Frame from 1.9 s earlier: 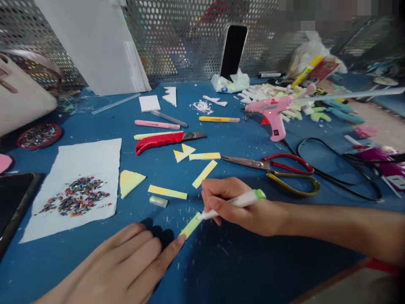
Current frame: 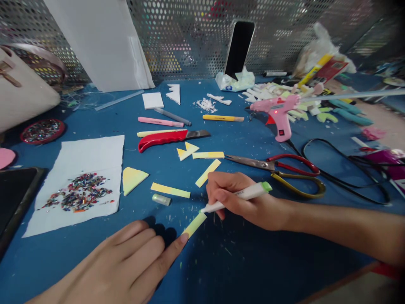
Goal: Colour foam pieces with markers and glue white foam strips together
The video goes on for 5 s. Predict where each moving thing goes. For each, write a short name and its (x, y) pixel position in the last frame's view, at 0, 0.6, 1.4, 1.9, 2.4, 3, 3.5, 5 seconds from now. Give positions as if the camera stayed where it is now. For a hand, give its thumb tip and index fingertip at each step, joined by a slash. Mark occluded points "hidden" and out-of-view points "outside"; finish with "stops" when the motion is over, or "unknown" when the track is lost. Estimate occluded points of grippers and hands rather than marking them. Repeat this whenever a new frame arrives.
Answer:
white marker with green end: (238, 198) (239, 196) (245, 195) (260, 198) (271, 206) (271, 209) (267, 207) (248, 231)
yellow-green foam strip: (194, 225) (193, 226) (187, 234) (188, 215) (180, 192) (171, 164) stops
notched yellow foam triangle: (187, 151) (187, 151) (187, 151) (187, 151) (187, 151) (187, 151) (185, 152) (188, 252)
left hand: (157, 271)/(186, 240) (162, 279)/(186, 240) (186, 268)/(180, 239) (173, 215)/(171, 206) (174, 202)/(170, 196) (177, 155)/(169, 151) (186, 158)/(185, 151) (188, 277)/(182, 234)
right hand: (210, 198)/(226, 213) (211, 196)/(226, 212) (224, 182)/(227, 209) (237, 181)/(237, 207) (251, 194)/(243, 212) (250, 197)/(246, 215) (241, 196)/(242, 214) (221, 231)/(209, 220)

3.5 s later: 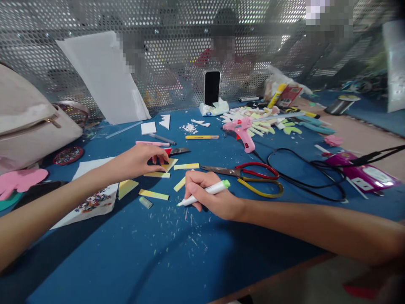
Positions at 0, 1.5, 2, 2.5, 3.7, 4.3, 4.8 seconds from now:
white marker with green end: (204, 193) (182, 204) (183, 209) (183, 208) (187, 211) stops
notched yellow foam triangle: (168, 165) (158, 235) (158, 231) (159, 226) (161, 230) (163, 232) (163, 233)
left hand: (166, 168)/(166, 163) (152, 245)/(153, 220) unknown
right hand: (184, 185)/(191, 201) (169, 207)/(161, 200) (167, 211)/(165, 214) (167, 215)/(169, 216) (166, 214)/(172, 220) (164, 214)/(173, 222) (163, 216)/(171, 223)

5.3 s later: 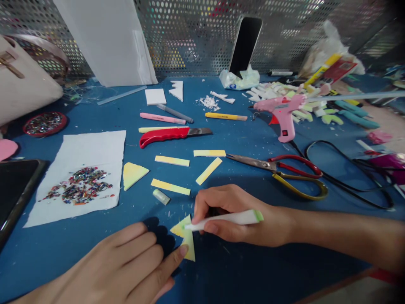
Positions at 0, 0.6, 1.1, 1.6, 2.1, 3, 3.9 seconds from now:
white marker with green end: (224, 221) (228, 220) (228, 221) (228, 222) (227, 220) (228, 215) (243, 254)
right hand: (201, 234)/(202, 229) (204, 223)/(202, 228) (203, 226)/(205, 230) (202, 229)/(203, 230) (202, 232)/(202, 231) (203, 221)/(205, 226) (218, 276)/(214, 260)

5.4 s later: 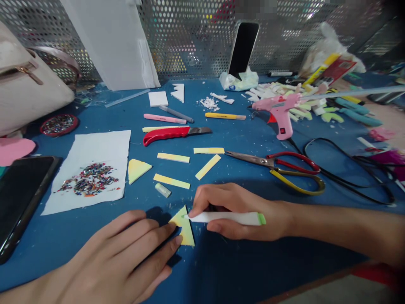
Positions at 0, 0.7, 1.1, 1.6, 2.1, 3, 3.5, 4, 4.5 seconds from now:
white marker with green end: (225, 218) (227, 211) (230, 221) (230, 221) (228, 222) (241, 228) (243, 241) (246, 244) (246, 244)
notched yellow foam triangle: (184, 225) (184, 224) (184, 225) (184, 224) (183, 225) (186, 228) (168, 147) (186, 144) hidden
left hand: (164, 257)/(181, 242) (163, 256)/(181, 243) (163, 255)/(181, 241) (162, 258)/(180, 244) (161, 259)/(180, 245) (180, 237)/(185, 212) (163, 153)/(169, 133) (180, 138)/(202, 134) (209, 144)/(222, 137)
right hand: (208, 238)/(200, 230) (206, 225)/(207, 230) (207, 235)/(209, 236) (205, 230)/(205, 231) (205, 234)/(204, 233) (220, 237)/(214, 241) (225, 246)/(223, 252) stops

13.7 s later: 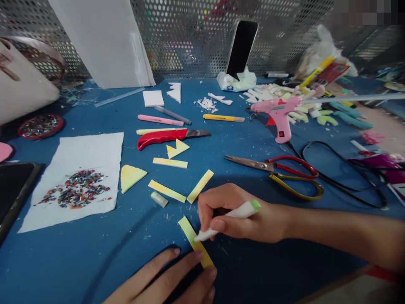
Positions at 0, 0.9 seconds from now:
white marker with green end: (228, 220) (253, 189)
right hand: (206, 229)/(209, 232) (248, 167)/(227, 191)

